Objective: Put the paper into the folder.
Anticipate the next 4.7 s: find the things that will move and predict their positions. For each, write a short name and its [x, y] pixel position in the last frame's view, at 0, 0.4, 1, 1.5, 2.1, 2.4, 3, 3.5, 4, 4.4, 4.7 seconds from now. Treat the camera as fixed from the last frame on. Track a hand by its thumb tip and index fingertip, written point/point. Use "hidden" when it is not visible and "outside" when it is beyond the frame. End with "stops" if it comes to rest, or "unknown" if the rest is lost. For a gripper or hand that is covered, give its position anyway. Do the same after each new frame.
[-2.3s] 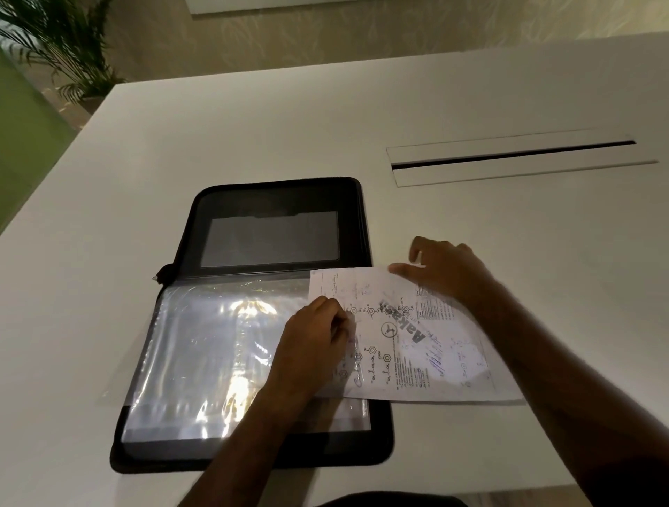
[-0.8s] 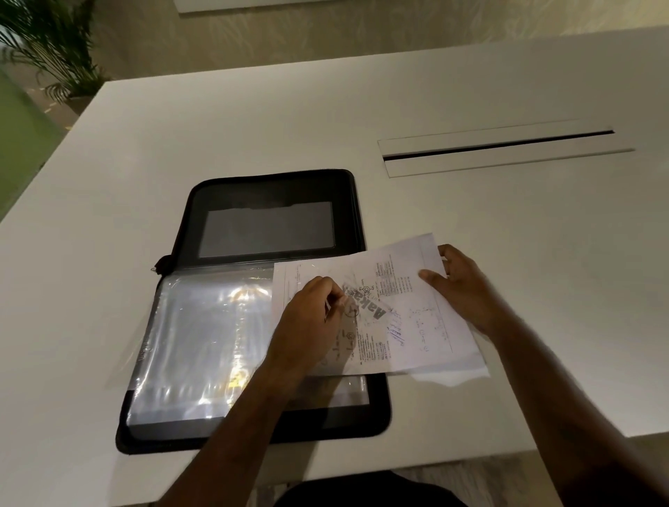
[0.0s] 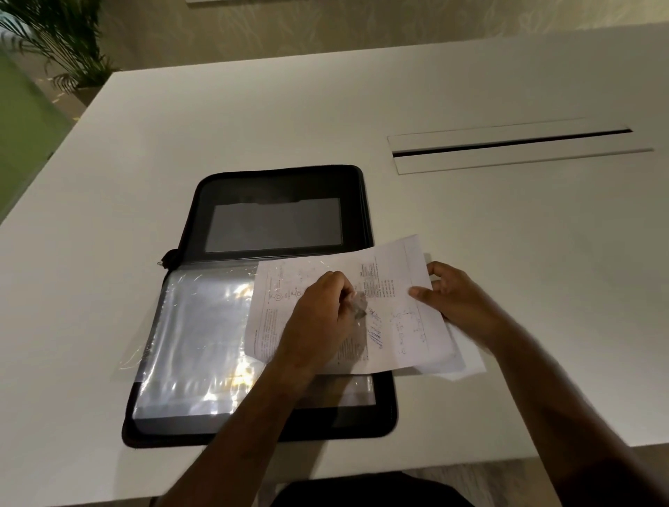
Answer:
printed sheet of paper: [345, 312] [339, 310] [403, 301] [381, 308] [386, 307] [370, 308] [325, 307] [313, 307] [369, 303] [404, 302] [393, 307]
left hand: [356, 296]/[348, 300] [358, 288]/[348, 290] [353, 282]/[347, 288] [355, 288]/[348, 291] [353, 286]/[348, 293] [354, 287]/[349, 290] [352, 279]/[348, 282] [350, 281]/[348, 283] [350, 283]/[345, 287] [353, 286]/[348, 294] [355, 297]/[351, 299]
right hand: [410, 288]/[411, 280] [401, 283]/[399, 275] [462, 276]/[466, 274] [441, 284]/[440, 280] [448, 279]/[447, 277] [430, 283]/[429, 280] [387, 287]/[388, 281] [369, 293]/[367, 278] [430, 297]/[425, 277] [475, 297]/[467, 275] [458, 304]/[452, 281]

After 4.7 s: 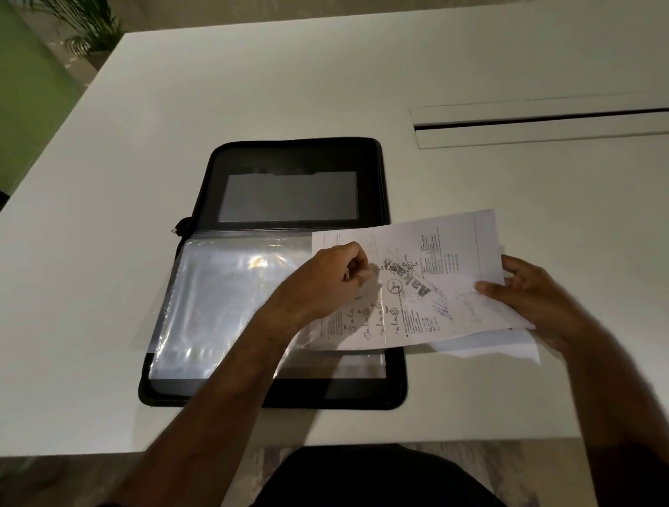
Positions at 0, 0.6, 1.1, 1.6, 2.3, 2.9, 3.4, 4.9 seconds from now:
printed sheet of paper: [408, 284] [406, 284] [395, 283] [369, 282] [329, 288] [306, 285] [291, 291] [283, 296]
left hand: [370, 272]/[366, 274] [290, 359]/[307, 325] [286, 362]/[284, 343] [320, 355]/[334, 317] [332, 366]/[349, 323] [335, 366]/[350, 322] [342, 363]/[363, 325] [262, 290]/[246, 252]
right hand: [475, 285]/[471, 261] [475, 288]/[466, 266] [460, 291]/[453, 271] [432, 290]/[426, 270] [385, 292]/[382, 271] [384, 288]/[383, 285] [372, 286]/[372, 280] [276, 300]/[299, 250]

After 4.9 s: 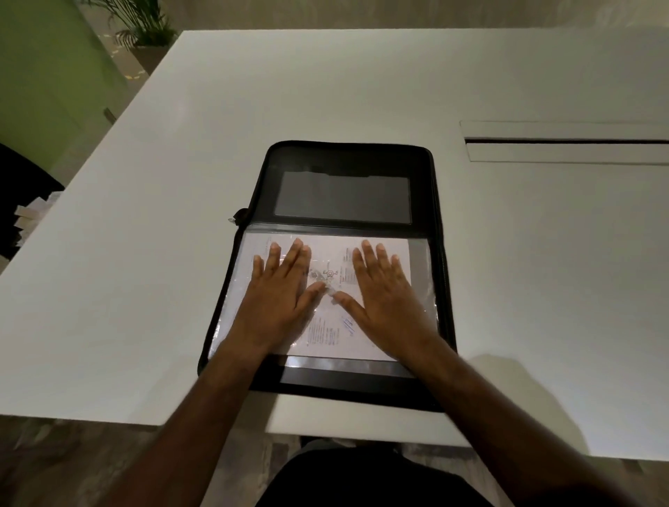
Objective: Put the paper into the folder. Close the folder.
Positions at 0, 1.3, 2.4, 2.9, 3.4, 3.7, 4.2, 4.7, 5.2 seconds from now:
maroon and black zip folder: [339, 254] [342, 250] [327, 240] [328, 261] [328, 261] [331, 262] [322, 249] [320, 244] [333, 246]
left hand: [323, 284]/[305, 246] [253, 186]/[250, 185] [216, 209]/[217, 194] [220, 231]/[231, 223] [311, 207]/[306, 188] [312, 210]/[306, 198] [279, 211]/[271, 208] [271, 236]/[253, 236] [264, 259]/[264, 247]
right hand: [337, 294]/[356, 248] [432, 206]/[428, 207] [431, 202]/[434, 194] [426, 230]/[426, 220] [339, 337]/[343, 274] [345, 327]/[343, 278] [389, 282]/[390, 257] [394, 228]/[392, 209] [383, 226]/[386, 224]

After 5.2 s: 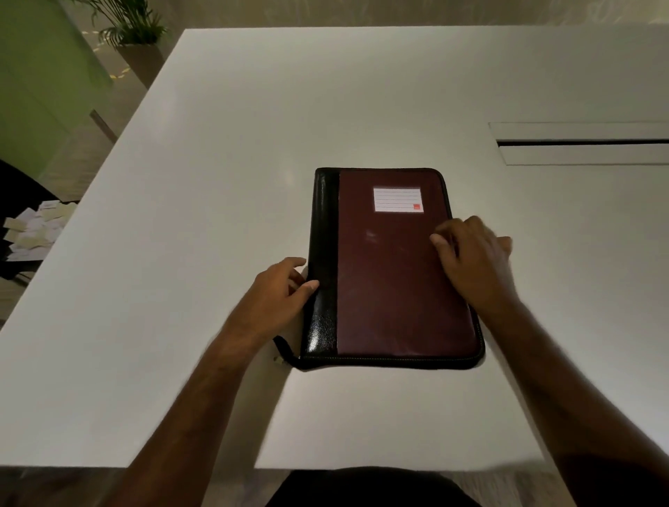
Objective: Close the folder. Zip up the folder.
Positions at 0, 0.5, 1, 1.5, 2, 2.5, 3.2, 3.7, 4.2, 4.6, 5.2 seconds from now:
left hand: [315, 279]/[311, 265] [262, 355]/[289, 338] [274, 371]/[282, 366] [270, 365]/[278, 364] [271, 356]/[277, 359] [269, 356]/[279, 353] [271, 355]/[284, 349] [435, 363]/[436, 320] [440, 361]/[451, 343] [443, 359]/[453, 344] [449, 358]/[453, 344]
right hand: [437, 239]/[438, 236] [285, 372]/[299, 371] [275, 379]/[298, 375] [295, 366]/[308, 372] [358, 373]/[367, 386] [413, 362]/[421, 372] [496, 365]/[499, 371] [486, 360]/[488, 365] [501, 348]/[500, 355] [494, 313]/[497, 320] [476, 266]/[482, 270]

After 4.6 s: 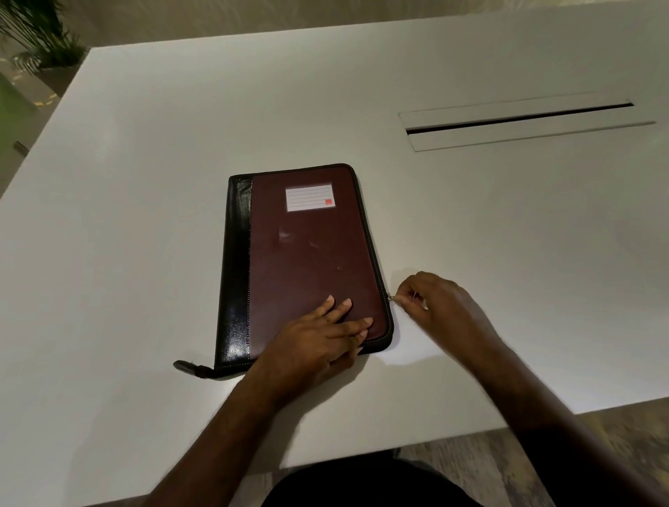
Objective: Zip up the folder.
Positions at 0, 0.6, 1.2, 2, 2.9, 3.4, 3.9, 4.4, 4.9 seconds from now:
left hand: [354, 347]/[360, 330] [355, 345]/[360, 330] [354, 344]/[361, 330] [355, 345]/[361, 334] [358, 159]/[346, 163] [350, 157]/[344, 160] [321, 155]/[310, 155] [270, 162]/[261, 164] [234, 167]/[231, 171]
right hand: [398, 295]/[403, 301] [383, 251]/[389, 255] [371, 206]/[377, 209] [359, 167]/[359, 171] [355, 166]/[355, 160] [353, 169]/[360, 185] [344, 178]/[359, 188] stops

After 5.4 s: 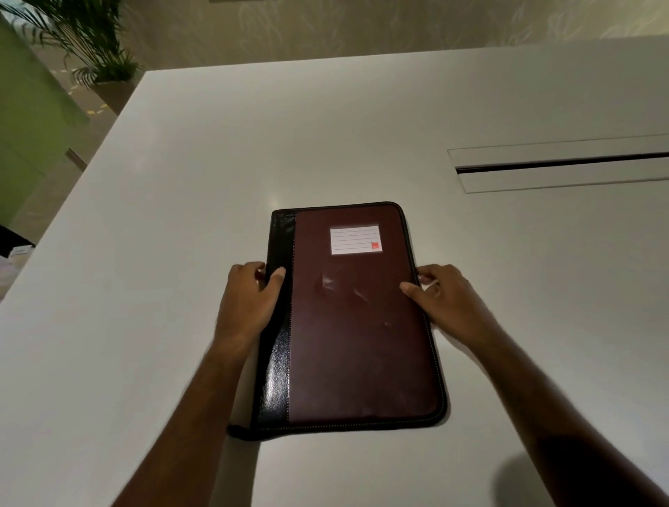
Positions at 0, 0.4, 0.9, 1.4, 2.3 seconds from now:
maroon and black zip folder: [345, 307] [345, 307] [326, 302] [211, 305] [151, 342]
left hand: [280, 268]/[272, 281] [281, 287]/[276, 285] [260, 280]/[254, 272] [138, 291]/[135, 281] [88, 328]/[81, 318]
right hand: [404, 281]/[414, 268] [414, 302]/[416, 299] [400, 298]/[398, 286] [292, 298]/[296, 282] [223, 344]/[230, 325]

